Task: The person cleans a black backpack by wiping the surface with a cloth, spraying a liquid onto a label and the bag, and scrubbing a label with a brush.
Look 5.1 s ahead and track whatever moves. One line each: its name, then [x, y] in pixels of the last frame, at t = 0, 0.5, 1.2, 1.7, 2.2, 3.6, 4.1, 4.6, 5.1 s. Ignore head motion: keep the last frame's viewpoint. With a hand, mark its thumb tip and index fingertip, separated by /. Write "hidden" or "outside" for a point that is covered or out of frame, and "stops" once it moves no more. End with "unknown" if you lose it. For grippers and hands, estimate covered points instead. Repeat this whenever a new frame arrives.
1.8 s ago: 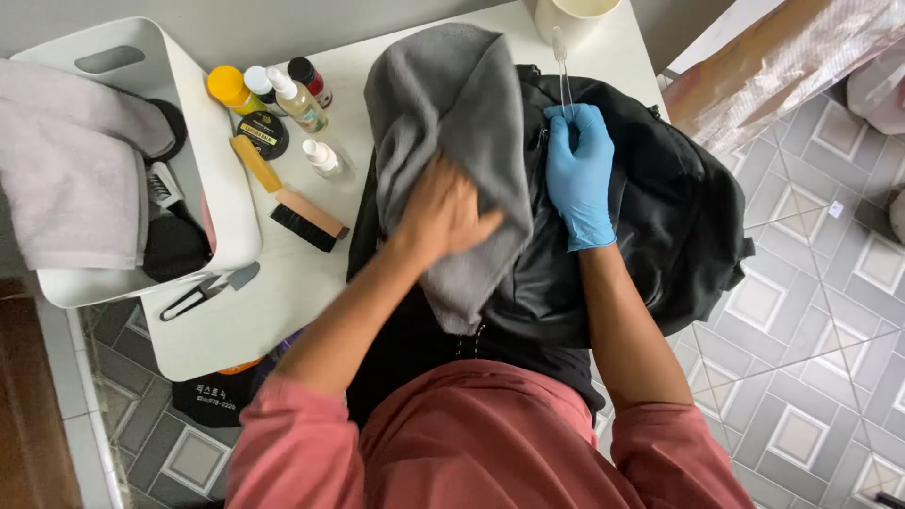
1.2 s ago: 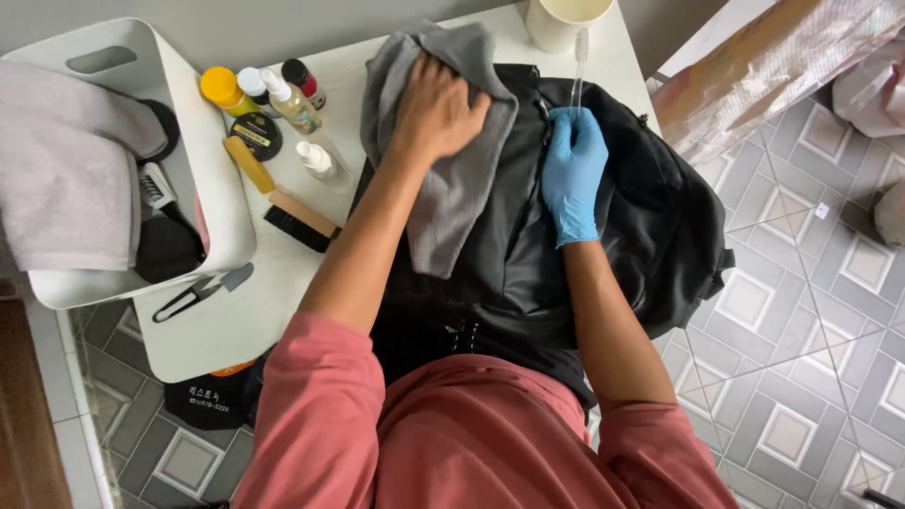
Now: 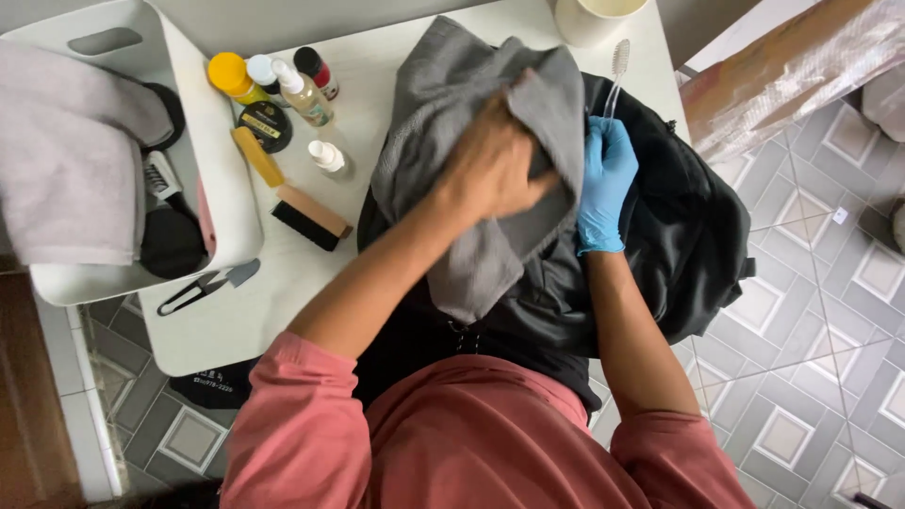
black backpack: [580, 233] [556, 207] [582, 220] [569, 221] [595, 205] [562, 209] [558, 212] [632, 211] [567, 208]
gray cleaning cloth: [474, 153] [432, 133] [465, 168] [473, 152] [488, 194] [454, 152] [442, 178] [502, 193] [473, 137]
left hand: [565, 175]/[560, 106] [484, 76]/[437, 77] [545, 273]/[533, 250] [564, 188]/[562, 110] [520, 332]/[555, 284] [502, 151]/[461, 82] [467, 257]/[465, 172] [557, 323]/[596, 292] [526, 143]/[513, 74]

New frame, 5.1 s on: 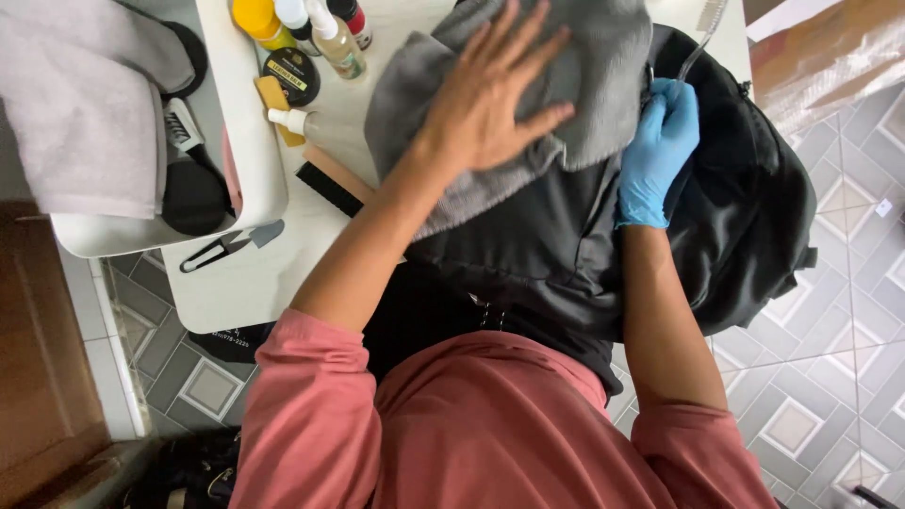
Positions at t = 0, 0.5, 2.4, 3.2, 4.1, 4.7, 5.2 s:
black backpack: [608, 184] [602, 189] [602, 178] [620, 190] [575, 226] [586, 230] [587, 229]
gray cleaning cloth: [516, 99] [502, 104] hidden [434, 113] stops
clear toothbrush: [697, 51] [697, 47] [690, 52] [687, 80] hidden hidden hidden
left hand: [575, 108]/[566, 27] [553, 146]/[570, 112] unknown
right hand: [662, 105]/[648, 97] [662, 106]/[647, 95] [659, 98]/[648, 90] [665, 125]/[653, 91] [656, 168]/[643, 153] stops

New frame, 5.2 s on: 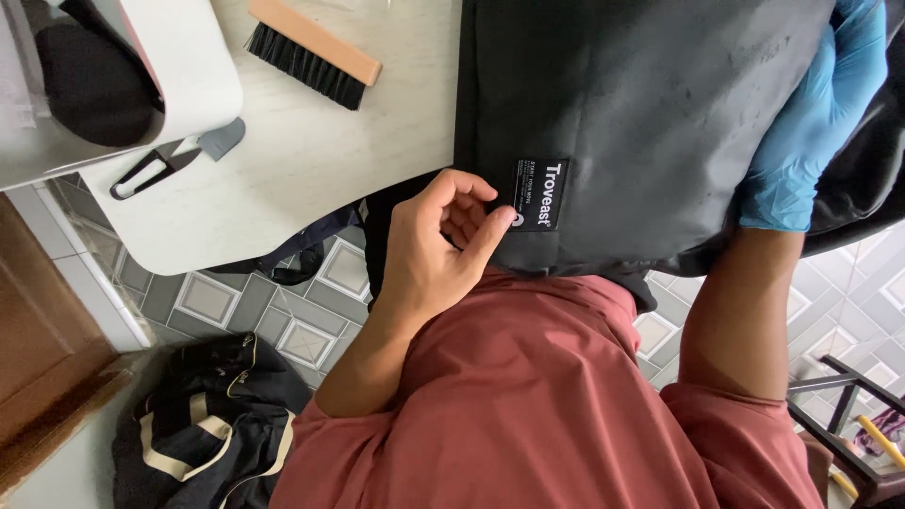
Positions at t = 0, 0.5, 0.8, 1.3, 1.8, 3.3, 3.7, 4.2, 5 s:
black backpack: [672, 120] [677, 120] [689, 134] [678, 124] [710, 94] [710, 98] [715, 89] [705, 85] [686, 110]
clear toothbrush: hidden [862, 12] [861, 15] [860, 20] outside outside outside outside [879, 2]
small clear spray bottle with white nozzle: [328, 52] [328, 52] [328, 52] [328, 52] [328, 52] [328, 52] [390, 110] hidden [491, 270]
left hand: [513, 212]/[491, 209] [515, 179]/[468, 214] [514, 194]/[484, 234] [491, 147]/[474, 170] outside outside outside [400, 152]/[318, 15] [492, 271]/[498, 188]
right hand: [814, 15]/outside [812, 18]/outside [815, 17]/[801, 2] [817, 25]/[801, 5] [824, 33]/outside [823, 40]/outside [819, 42]/outside [818, 38]/outside [816, 33]/outside

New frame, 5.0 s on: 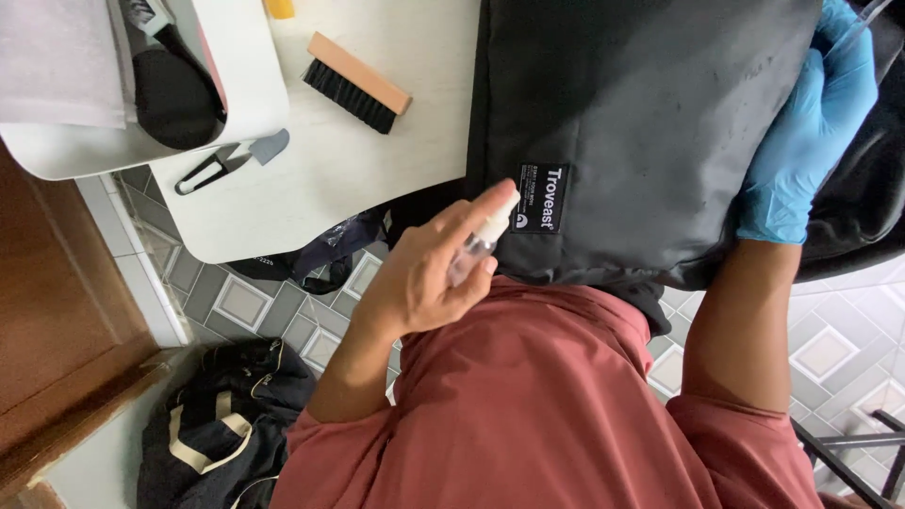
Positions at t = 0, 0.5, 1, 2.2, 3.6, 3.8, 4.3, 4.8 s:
black backpack: [686, 127] [687, 131] [691, 129] [675, 107] [685, 109] [689, 106] [697, 108] [701, 107]
clear toothbrush: [855, 28] [857, 30] [866, 18] [607, 195] [556, 192] [565, 172] [559, 178] [550, 188]
small clear spray bottle with white nozzle: [478, 240] [485, 237] [487, 227] hidden hidden hidden hidden [393, 4]
left hand: [491, 259]/[500, 186] [498, 252]/[511, 186] [495, 240]/[513, 176] [426, 23]/outside [486, 230]/[479, 240] stops
right hand: [800, 56]/[796, 3] [806, 56]/[791, 23] [804, 56]/[796, 10] [655, 230]/[629, 189] [610, 201]/[573, 180] [625, 185]/[586, 163] [608, 188]/[581, 169] [595, 196]/[568, 184]

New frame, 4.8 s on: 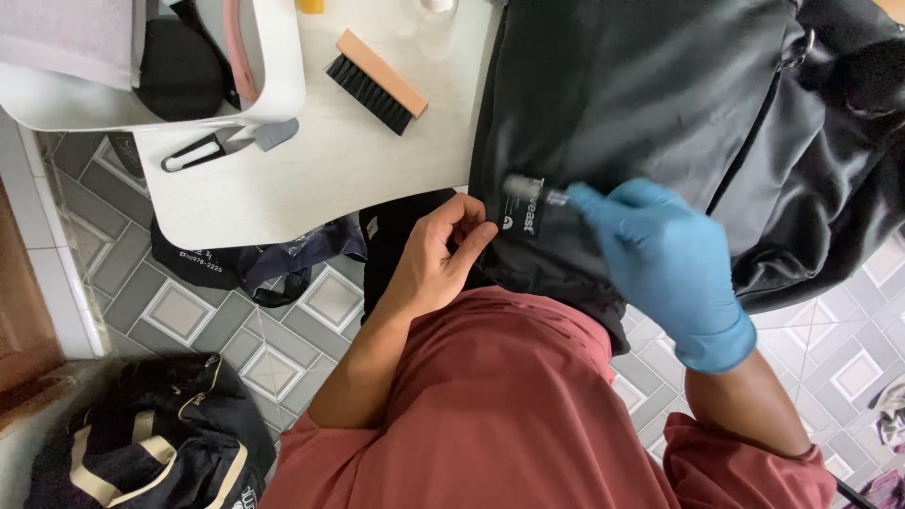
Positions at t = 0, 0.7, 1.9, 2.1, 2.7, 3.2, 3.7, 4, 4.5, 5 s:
clear toothbrush: [554, 197] [554, 191] [554, 191] [558, 186] [540, 218] [551, 238] [543, 228] [548, 196] [586, 148] [623, 143]
left hand: [494, 224]/[482, 237] [493, 224]/[481, 235] [492, 224]/[478, 235] [492, 222]/[478, 234] [491, 222]/[479, 233] [491, 222]/[479, 234] [489, 222]/[478, 235] [489, 223]/[477, 234] [463, 161]/[430, 162] [420, 9]/outside
right hand: [594, 207]/[571, 194] [594, 203]/[571, 182] [602, 210]/[573, 181] [608, 206]/[581, 180] [584, 239]/[557, 212] [594, 253]/[569, 230] [591, 242]/[561, 221] [600, 209]/[570, 187] [622, 178]/[609, 145] [651, 179]/[647, 145]

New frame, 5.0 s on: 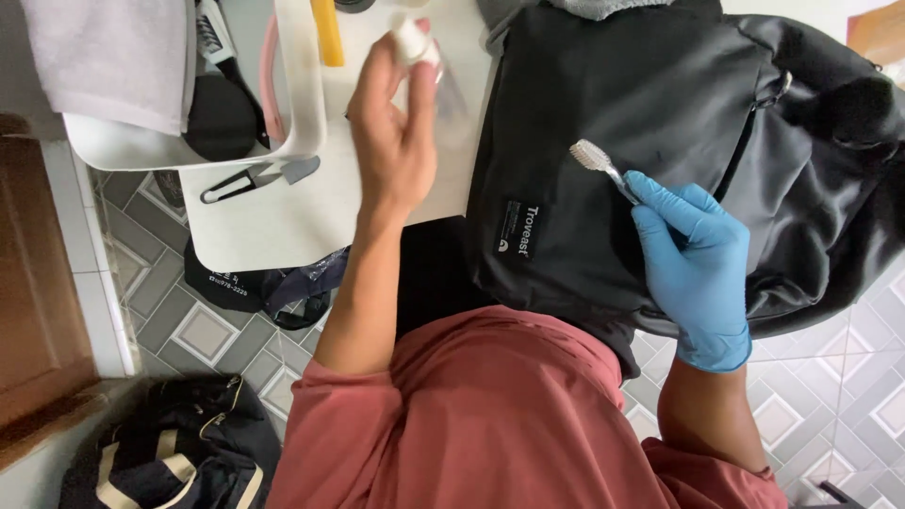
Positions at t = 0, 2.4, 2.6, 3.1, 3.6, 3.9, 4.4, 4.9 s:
clear toothbrush: [614, 174] [541, 221] [540, 200] [541, 184] [561, 209] [555, 221] stops
left hand: [422, 65]/[425, 26] [461, 21]/outside [462, 27]/outside [474, 229]/[468, 230] [492, 212]/[479, 236] [481, 210]/[472, 234] stops
right hand: [641, 206]/[635, 176] [578, 245]/[553, 224] [575, 231]/[549, 207] [583, 217]/[553, 194] [604, 235]/[576, 216] [598, 244]/[569, 230] stops

